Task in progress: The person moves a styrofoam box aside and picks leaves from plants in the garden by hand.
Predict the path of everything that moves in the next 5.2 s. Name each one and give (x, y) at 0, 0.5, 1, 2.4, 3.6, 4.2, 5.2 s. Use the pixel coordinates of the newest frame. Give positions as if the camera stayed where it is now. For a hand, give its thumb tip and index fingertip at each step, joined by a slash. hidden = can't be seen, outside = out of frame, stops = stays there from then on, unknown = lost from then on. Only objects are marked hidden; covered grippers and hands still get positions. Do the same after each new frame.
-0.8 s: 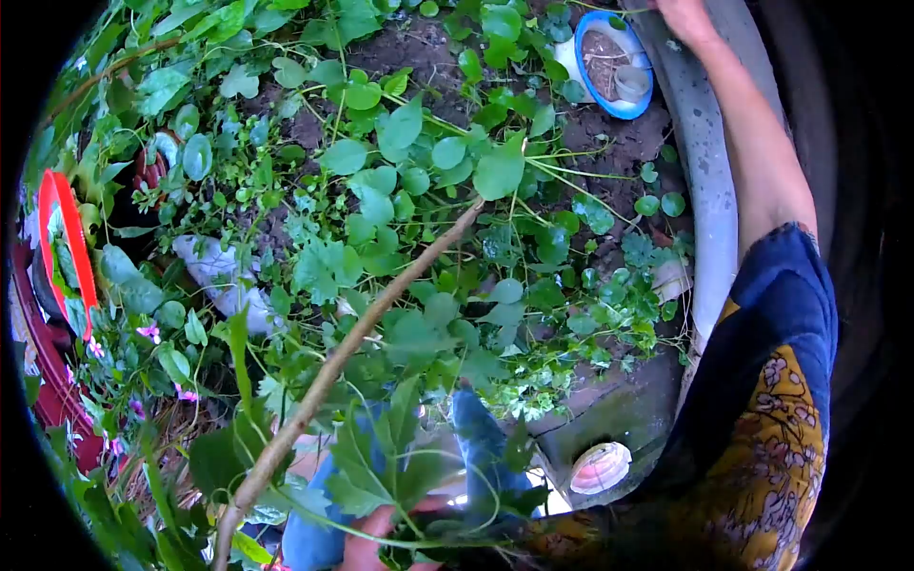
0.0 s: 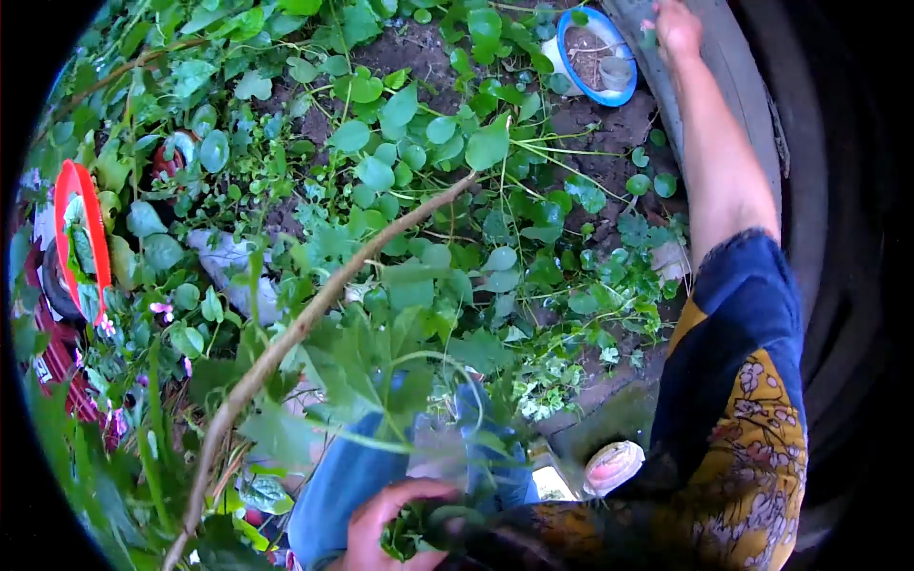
bunch of green leaves: (423, 528) (437, 536) (482, 536) (486, 510) (496, 506) (486, 515) (506, 524)
left hand: (453, 540)/(438, 483) (467, 537)/(460, 495) (510, 529)/(500, 491) (505, 508)/(487, 472) (512, 505)/(499, 475) (512, 510)/(501, 478) (537, 518)/(528, 467)
right hand: outside/(649, 0) (636, 424)/(640, 414) (551, 240)/(542, 215) (436, 213)/(437, 209) (418, 181)/(432, 173) (449, 190)/(457, 186) (558, 434)/(555, 431)

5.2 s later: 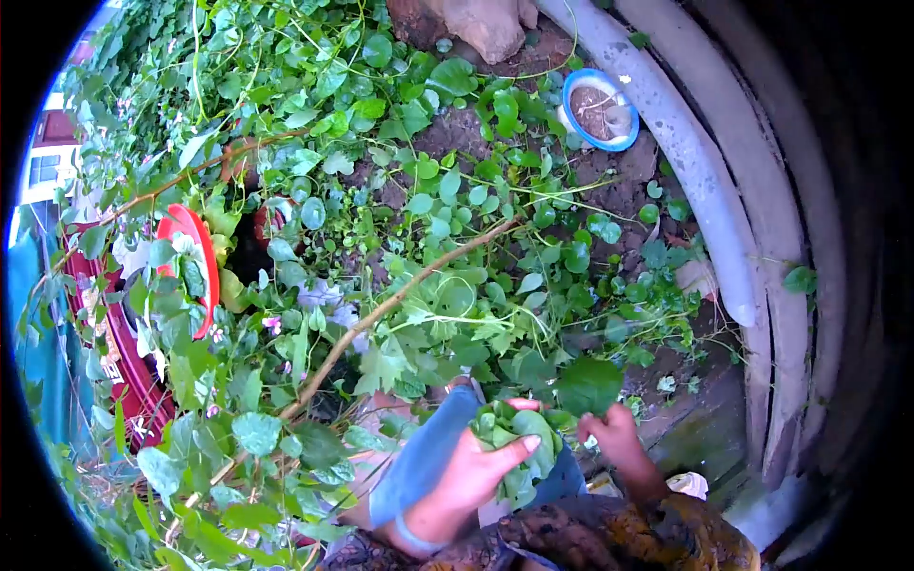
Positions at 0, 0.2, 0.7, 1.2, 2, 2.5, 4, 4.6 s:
bunch of green leaves: (514, 447) (530, 452) (489, 432) (459, 409) (425, 415) (438, 418) (543, 456) (578, 392)
large round green leaf: (588, 385) (575, 375) (521, 394) hidden hidden hidden hidden hidden
long green vine stem: hidden hidden hidden hidden hidden hidden (600, 206) (516, 229)
left hand: (536, 440)/(531, 403) (548, 459)/(539, 390) (500, 440)/(482, 403) (465, 415)/(462, 405) (434, 420)/(430, 414) (444, 424)/(446, 429) (566, 466)/(600, 357) (575, 368)/(577, 362)
right hand: (581, 417)/(579, 415) (572, 437)/(567, 428) (588, 161)/(585, 160) (583, 46)/(586, 39) (566, 39)/(567, 40) (541, 16)/(539, 13) (739, 388)/(725, 364) (650, 366)/(649, 343)

